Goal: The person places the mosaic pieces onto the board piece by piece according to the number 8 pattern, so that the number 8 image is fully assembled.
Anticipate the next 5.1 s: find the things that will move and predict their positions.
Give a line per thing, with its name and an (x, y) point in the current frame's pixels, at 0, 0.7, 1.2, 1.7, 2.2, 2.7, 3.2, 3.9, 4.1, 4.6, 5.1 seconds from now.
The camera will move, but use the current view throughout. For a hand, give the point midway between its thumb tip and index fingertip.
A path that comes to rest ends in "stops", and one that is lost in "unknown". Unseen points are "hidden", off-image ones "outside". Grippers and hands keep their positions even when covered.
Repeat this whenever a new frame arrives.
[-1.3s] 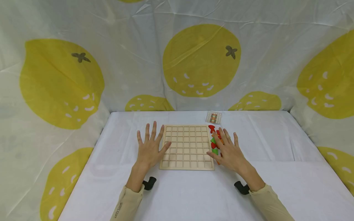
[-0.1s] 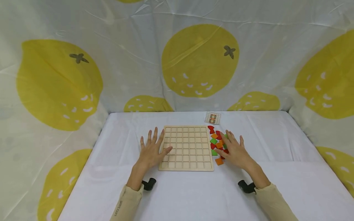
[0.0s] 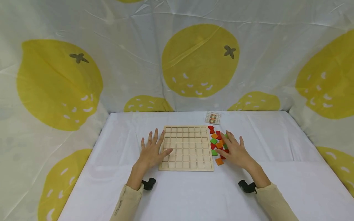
red quarter-circle mosaic piece: (218, 133) (218, 133) (218, 133) (218, 133) (218, 133) (218, 133) (218, 132) (218, 132) (213, 133) (197, 134) (194, 134)
left hand: (164, 141) (164, 155) (164, 155) unknown
right hand: (215, 142) (221, 141) (226, 139) (222, 140) (219, 141) (217, 134) (216, 133) (216, 134) (212, 135) (196, 136) (192, 136)

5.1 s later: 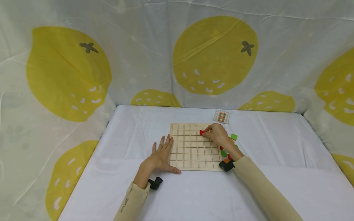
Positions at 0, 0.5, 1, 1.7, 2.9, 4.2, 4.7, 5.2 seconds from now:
orange square mosaic piece: (228, 145) (228, 145) (228, 145) (228, 145) (228, 145) (228, 144) (228, 146) (221, 140)
right hand: (200, 134) (199, 133) (198, 133) (210, 133) (227, 141) (226, 146) (226, 147) (219, 142)

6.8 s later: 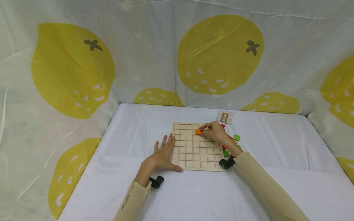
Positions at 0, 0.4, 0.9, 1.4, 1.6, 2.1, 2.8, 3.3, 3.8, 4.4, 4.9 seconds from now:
red quarter-circle mosaic piece: (229, 138) (229, 138) (229, 138) (229, 138) (229, 138) (229, 138) (229, 137) (231, 138) (232, 137) (231, 137) (223, 132)
right hand: (196, 132) (194, 133) (199, 132) (220, 137) (225, 139) (228, 138) (227, 138) (229, 138) (230, 137) (230, 138) (222, 133)

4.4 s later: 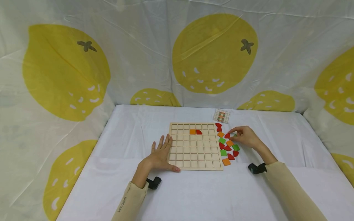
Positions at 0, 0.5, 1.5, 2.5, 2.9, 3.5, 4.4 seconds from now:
red quarter-circle mosaic piece: (227, 136) (220, 131) (190, 132) (187, 131) stops
right hand: (226, 137) (218, 132) (188, 132) (185, 132) (184, 132) (190, 132) (219, 138)

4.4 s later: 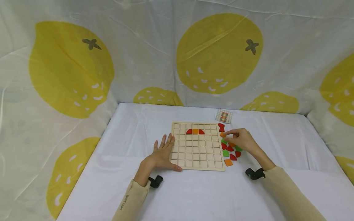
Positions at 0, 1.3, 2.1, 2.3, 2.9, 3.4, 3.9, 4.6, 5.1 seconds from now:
green square mosaic piece: hidden (238, 138) (234, 137) (227, 136) (206, 138) (204, 138) stops
right hand: (221, 138) (236, 140) (232, 138) (225, 138) (203, 138) (202, 138) (200, 138) (206, 138) (217, 142)

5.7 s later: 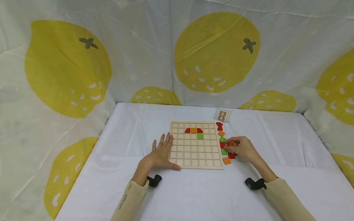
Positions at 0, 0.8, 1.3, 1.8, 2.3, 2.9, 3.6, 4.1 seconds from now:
red quarter-circle mosaic piece: (222, 145) (222, 144) (223, 143) (223, 144) (224, 144) (224, 144) (213, 143) (203, 143)
right hand: (221, 146) (220, 146) (221, 145) (221, 145) (221, 145) (220, 146) (208, 145) (198, 145)

